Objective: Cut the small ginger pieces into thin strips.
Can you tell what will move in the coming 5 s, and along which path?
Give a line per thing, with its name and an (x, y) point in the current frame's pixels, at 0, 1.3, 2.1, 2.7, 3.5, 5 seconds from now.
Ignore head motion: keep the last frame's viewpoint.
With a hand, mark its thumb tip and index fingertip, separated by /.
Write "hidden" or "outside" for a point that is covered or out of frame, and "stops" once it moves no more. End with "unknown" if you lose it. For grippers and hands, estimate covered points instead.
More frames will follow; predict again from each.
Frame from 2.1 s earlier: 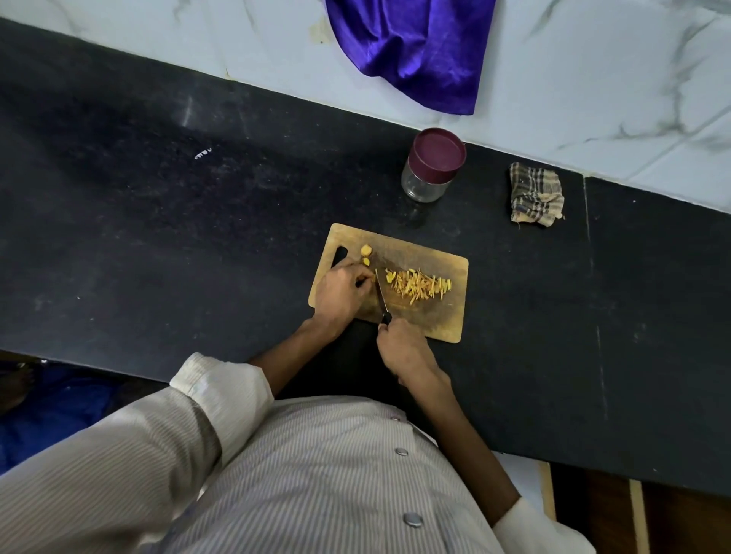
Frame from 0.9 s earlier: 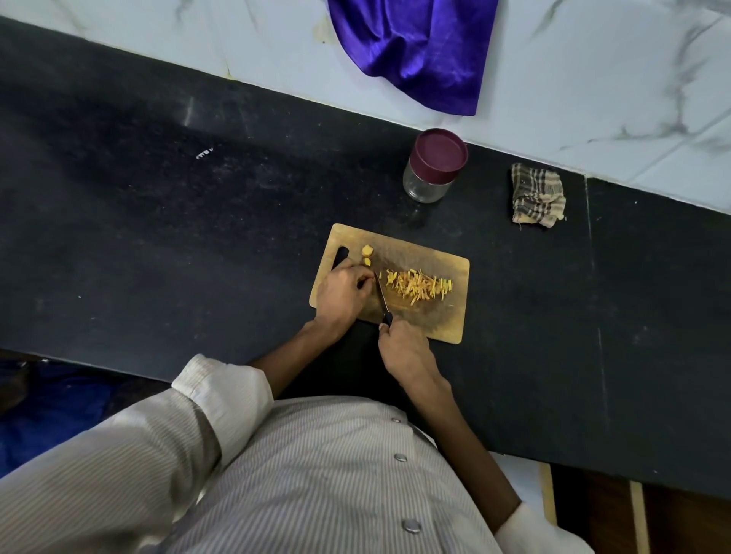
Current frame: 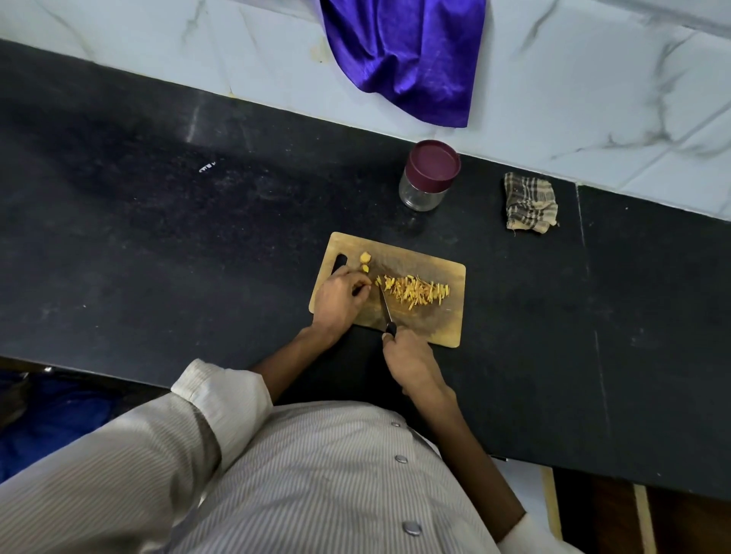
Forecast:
small ginger slice: (364, 268) (364, 268) (364, 268) (374, 282) stops
left hand: (366, 288)/(367, 284) (370, 283)/(371, 282) (352, 278)/(357, 272) (374, 287)/(370, 278) stops

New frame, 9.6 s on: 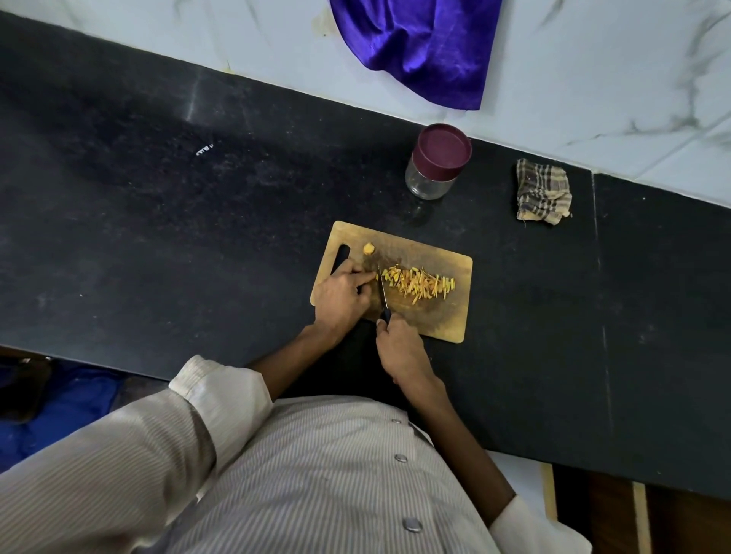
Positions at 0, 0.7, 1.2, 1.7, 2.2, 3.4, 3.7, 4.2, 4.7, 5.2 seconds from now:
larger ginger slice: (369, 248) (369, 248) (369, 248) (369, 248) (369, 248) (368, 250) (369, 249) (371, 269) (370, 274) (372, 275)
left hand: (362, 283)/(373, 274) (363, 284)/(372, 274) (358, 278)/(368, 267) (356, 278)/(367, 267) (366, 250)/(364, 237) (365, 249)/(366, 251) (367, 246)/(369, 246) (364, 262)/(369, 265) (369, 277)/(370, 266) (372, 278)/(371, 266)
right hand: (380, 318)/(382, 327) (385, 332)/(388, 342) (379, 325)/(381, 336) (382, 324)/(384, 332) (385, 322)/(386, 329) (387, 321)/(387, 326) (388, 322)/(387, 330) (389, 321)/(388, 328) (386, 318)/(387, 326) (381, 316)/(383, 321)

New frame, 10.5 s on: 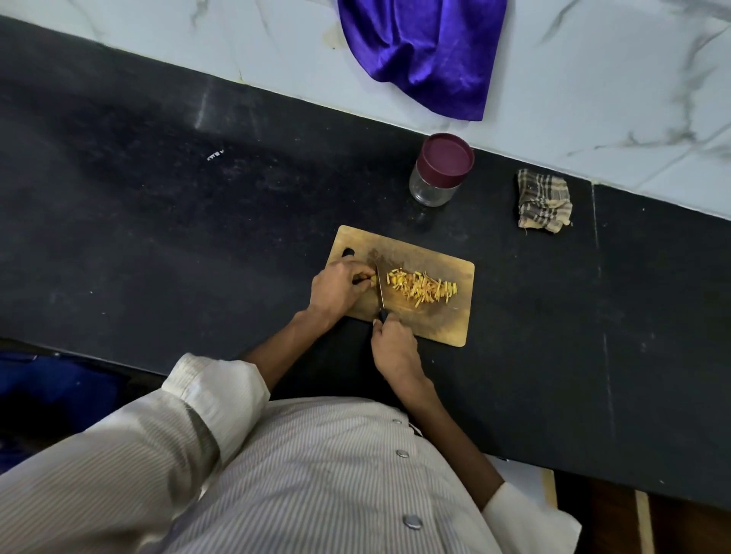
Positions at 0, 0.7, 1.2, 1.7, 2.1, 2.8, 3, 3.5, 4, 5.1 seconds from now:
small black-handled knife: (382, 299) (396, 299) (385, 301) (384, 301) (383, 308) (397, 300) (391, 301) (383, 301) stops
right hand: (377, 319)/(380, 323) (388, 317)/(387, 325) (377, 319)/(376, 329) (376, 319)/(376, 327) (382, 329)/(387, 337) (387, 315)/(388, 324) (382, 319)/(382, 328) (376, 320)/(375, 329) stops

